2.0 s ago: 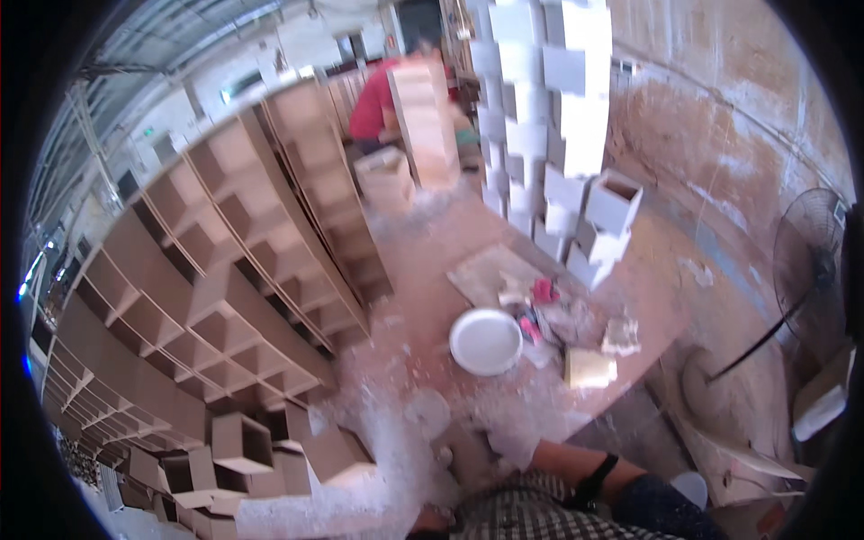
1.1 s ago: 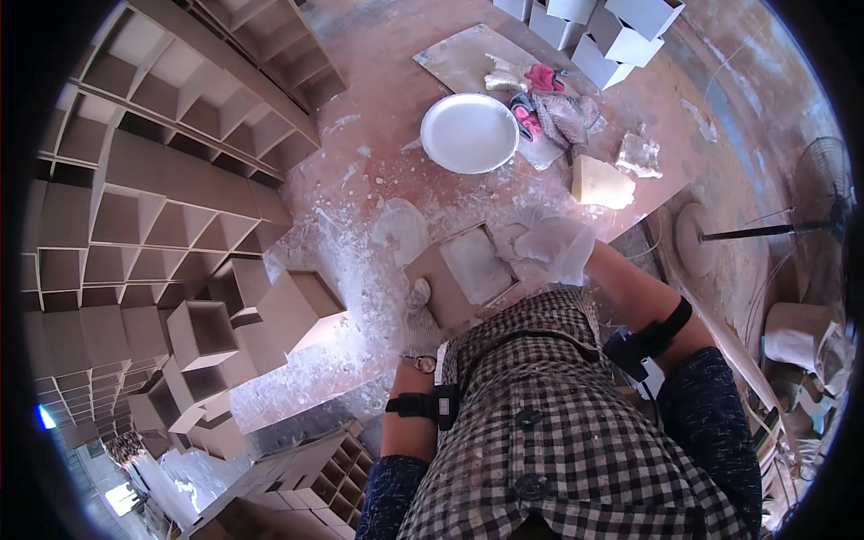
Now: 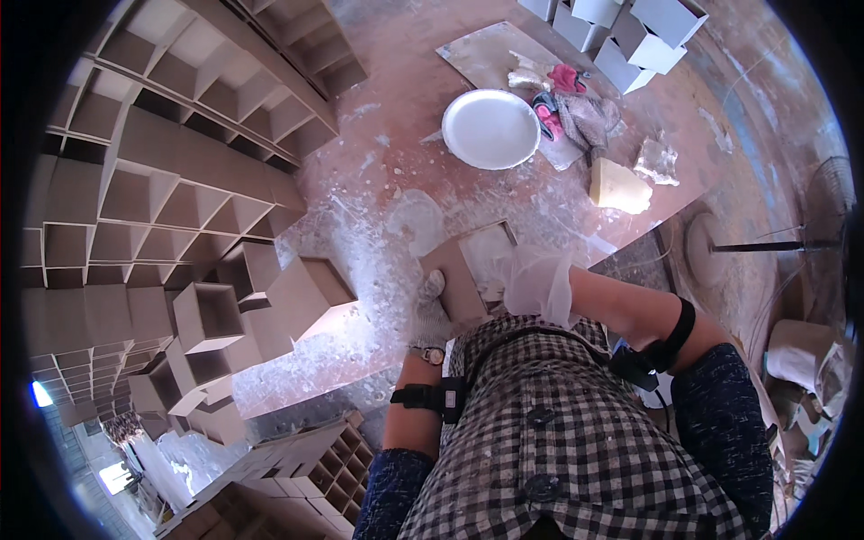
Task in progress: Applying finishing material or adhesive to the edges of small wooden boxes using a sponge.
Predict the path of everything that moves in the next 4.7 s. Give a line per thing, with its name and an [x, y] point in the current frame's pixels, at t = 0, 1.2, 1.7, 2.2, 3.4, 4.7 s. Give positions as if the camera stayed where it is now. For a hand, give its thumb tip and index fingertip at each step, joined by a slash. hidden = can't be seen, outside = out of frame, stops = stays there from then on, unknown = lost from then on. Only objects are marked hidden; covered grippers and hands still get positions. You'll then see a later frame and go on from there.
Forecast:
paint-soaked sponge: [508, 267] [476, 247] [495, 240] [509, 247] hidden [524, 224]
right hand: [506, 295]/[501, 286] [476, 264]/[456, 258] [497, 253]/[495, 250] [509, 282]/[507, 271] unknown

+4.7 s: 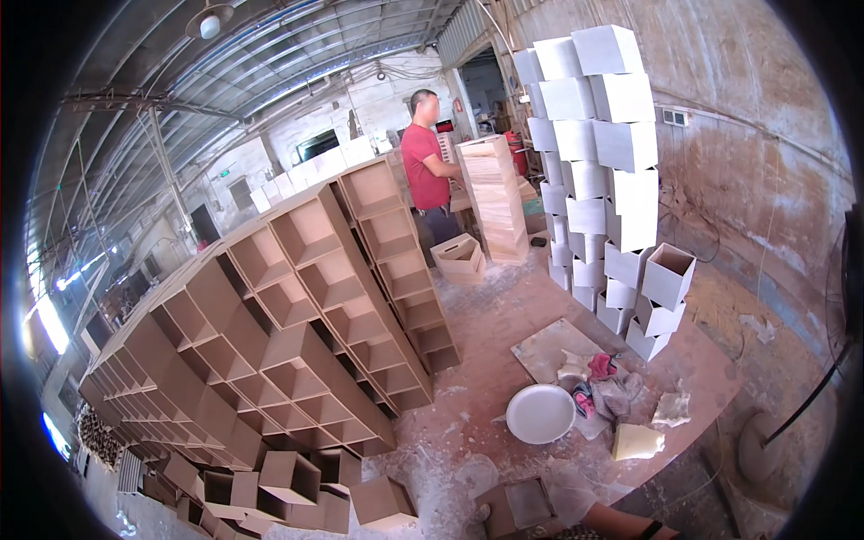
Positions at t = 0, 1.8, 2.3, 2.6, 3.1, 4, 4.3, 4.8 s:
paint-soaked sponge: [556, 479] [533, 470] [518, 472] [516, 500] [509, 493] [534, 505] [557, 510] [518, 515]
right hand: [544, 481]/[542, 475] [528, 486]/[521, 469] [518, 491]/[506, 469] [521, 523]/[507, 504] [509, 522]/[498, 501] [534, 533]/[531, 508] [546, 524]/[545, 505] outside/[509, 523]

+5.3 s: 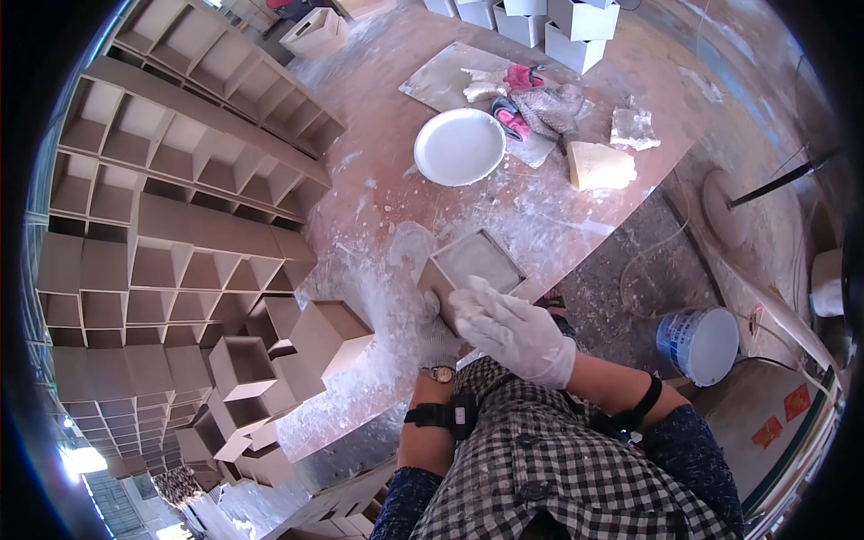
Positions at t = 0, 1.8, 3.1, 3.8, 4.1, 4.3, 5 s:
small wooden box: [467, 274] [437, 263] [415, 289] stops
paint-soaked sponge: [467, 308] [621, 273] [637, 231] [629, 245] [628, 248] [617, 235] [554, 178]
left hand: [441, 303]/[443, 283] [408, 290]/[411, 276] unknown
right hand: [487, 337]/[463, 316] [633, 284]/[622, 261] [645, 219]/[635, 212] [628, 242]/[626, 227] [637, 229]/[625, 225] [618, 233]/[612, 217] [566, 197]/[530, 152]

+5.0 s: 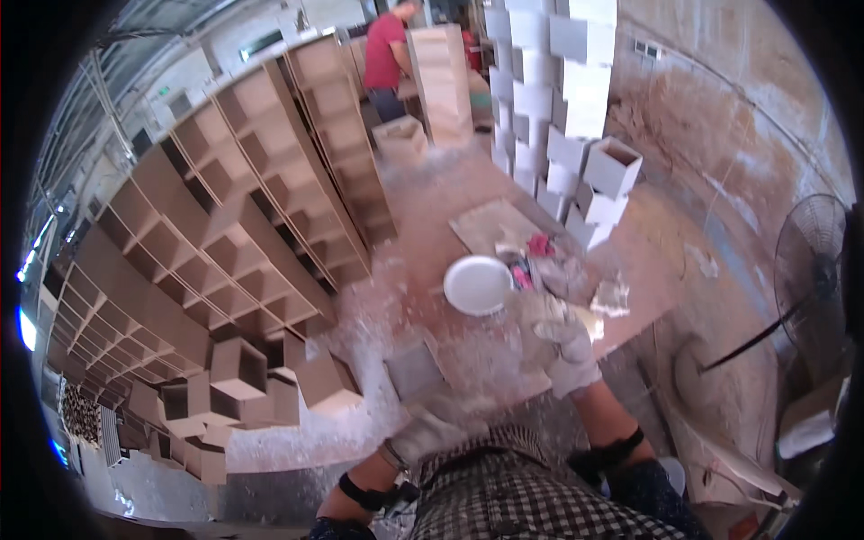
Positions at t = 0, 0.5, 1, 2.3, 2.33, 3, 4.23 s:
small wooden box: [416, 374] [416, 374] [416, 374] [450, 360] [452, 358] [447, 387] [442, 400]
paint-soaked sponge: [537, 321] [474, 355] [453, 387] [500, 358] [500, 357] [480, 363] [455, 372]
left hand: [488, 422]/[490, 405] [485, 400]/[454, 354] [465, 416]/[445, 384] [451, 398]/[425, 367] [454, 394]/[429, 363] [416, 385]/[427, 382] [409, 403]/[420, 395]
right hand: [541, 333]/[529, 304] [478, 366]/[460, 337] [453, 397]/[462, 363] [503, 370]/[503, 355] [500, 363]/[501, 349] [472, 364]/[473, 360] [458, 379]/[453, 378]

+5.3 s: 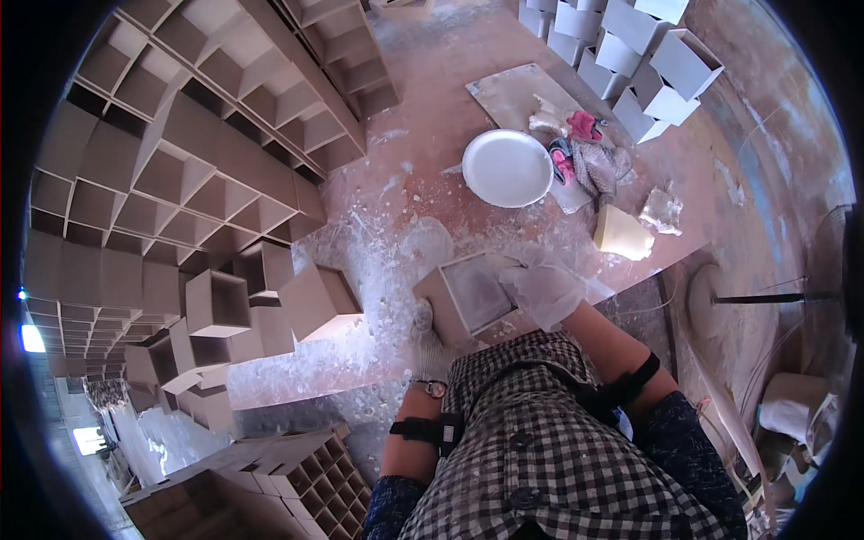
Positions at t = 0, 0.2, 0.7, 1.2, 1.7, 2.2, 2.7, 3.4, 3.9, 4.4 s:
small wooden box: [463, 298] [457, 299] [460, 296] [431, 276] [465, 272] [473, 285] [482, 270] [485, 278] stops
paint-soaked sponge: [517, 277] [473, 286] [504, 299] [547, 248] [543, 225] [521, 253] [498, 251] [519, 176] [528, 169] [540, 164]
left hand: [421, 304]/[434, 293] [417, 309]/[439, 295] [422, 299]/[442, 289] [412, 272]/[423, 272] [475, 269]/[466, 255] [494, 314]/[494, 295] [495, 314]/[488, 281] [497, 319]/[500, 308] stops
right hand: [493, 280]/[487, 266] [471, 302]/[462, 290] [506, 318]/[492, 306] [549, 241]/[537, 227] [547, 231]/[531, 200] [520, 255]/[511, 231] [504, 268]/[489, 254] [508, 182]/[507, 176] [514, 174]/[513, 168] [539, 163]/[527, 152]

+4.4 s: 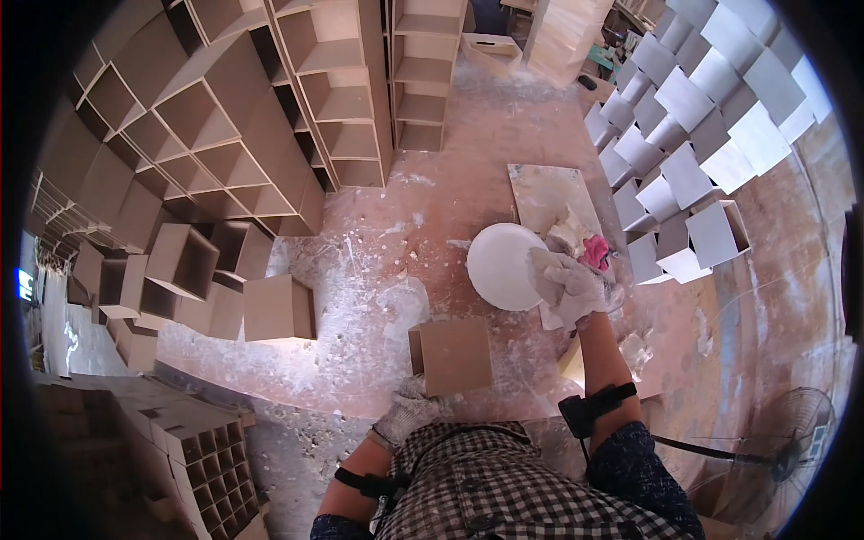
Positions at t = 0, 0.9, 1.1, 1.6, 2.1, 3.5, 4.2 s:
small wooden box: [451, 356] [463, 347] [464, 347] [463, 343] [467, 345] [475, 341] [464, 346]
paint-soaked sponge: [545, 273] [537, 296] [557, 301] [490, 347] [504, 319] [483, 363] [530, 362]
left hand: [446, 394]/[453, 388] [470, 389]/[470, 380] [470, 386]/[470, 378] [456, 387]/[460, 375] [465, 386]/[470, 379] [480, 392]/[478, 380] [477, 386]/[469, 377]
right hand: [545, 272]/[538, 256] [529, 299]/[531, 293] [547, 295]/[541, 288] [493, 347]/[484, 325] [502, 323]/[497, 305] [486, 377]/[469, 355] [516, 381]/[505, 362]

